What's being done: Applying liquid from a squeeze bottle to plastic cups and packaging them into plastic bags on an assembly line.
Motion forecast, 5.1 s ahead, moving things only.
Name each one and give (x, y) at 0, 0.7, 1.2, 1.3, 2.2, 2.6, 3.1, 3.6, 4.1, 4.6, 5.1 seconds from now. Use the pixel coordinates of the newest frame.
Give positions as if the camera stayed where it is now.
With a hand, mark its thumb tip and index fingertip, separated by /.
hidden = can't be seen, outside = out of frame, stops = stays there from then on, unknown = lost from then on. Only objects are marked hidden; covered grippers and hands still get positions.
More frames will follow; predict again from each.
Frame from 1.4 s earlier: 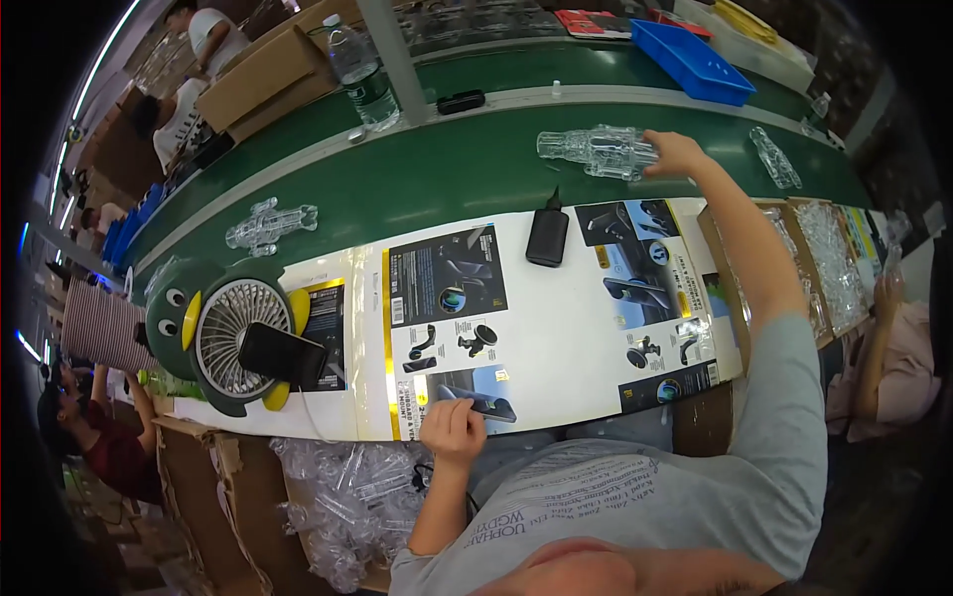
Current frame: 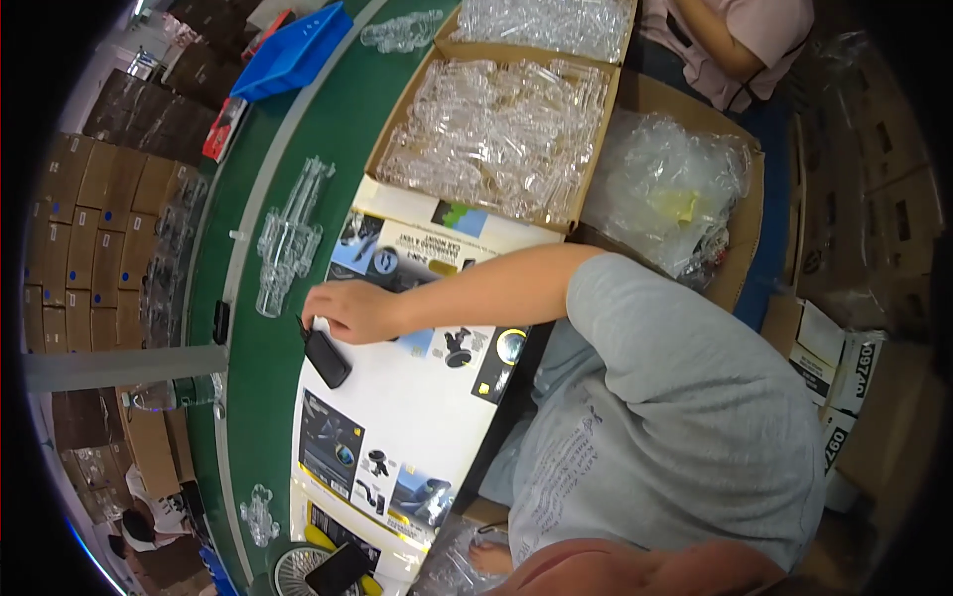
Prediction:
black squeeze bottle: (326, 358) (326, 358) (326, 358) (326, 358) (334, 361) (249, 353) (259, 297) (268, 342) (267, 355) stops
clear plastic cup-shaped part: hidden hidden hidden hidden (332, 490) (280, 461) (314, 422) (333, 413) (334, 417) (334, 419) (337, 425)
left hand: (471, 521)/(464, 522) (486, 555)/(465, 549) (453, 540)/(447, 521) (444, 573)/(439, 551) (325, 501)/(319, 474) (274, 468)/(263, 455) (330, 411)/(293, 412) (357, 399)/(305, 406) (359, 405)/(308, 408) (358, 409)/(307, 411) (360, 413)/(308, 408)
right hand: (334, 324)/(314, 326) (332, 329)/(314, 330) (335, 324)/(316, 329) (333, 316)/(314, 321) (342, 358)/(330, 370) (269, 371)/(233, 346) (220, 232)/(217, 275) (212, 285)/(220, 329) (209, 305)/(221, 347) stops

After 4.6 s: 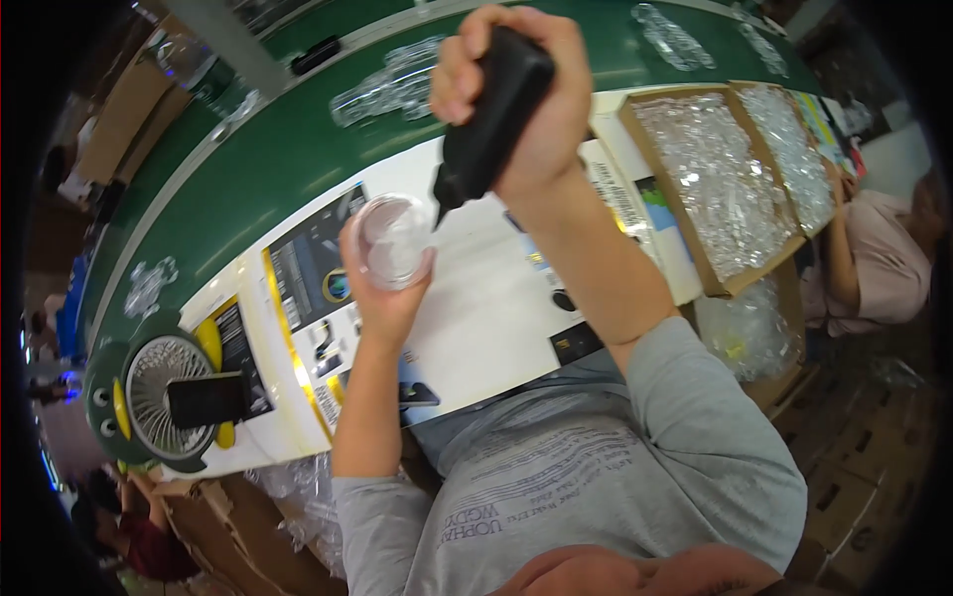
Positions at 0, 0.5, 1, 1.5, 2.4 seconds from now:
black squeeze bottle: (493, 115) (492, 114) (494, 116) (503, 111) (525, 106)
left hand: (430, 254)/(371, 206) (432, 260)/(386, 204) (434, 258)/(378, 214) (427, 252)/(380, 215) (406, 247)/(364, 204)
right hand: (528, 6)/(473, 47) (521, 4)/(476, 45) (528, 6)/(481, 49) outside/(487, 43) outside/(517, 35)

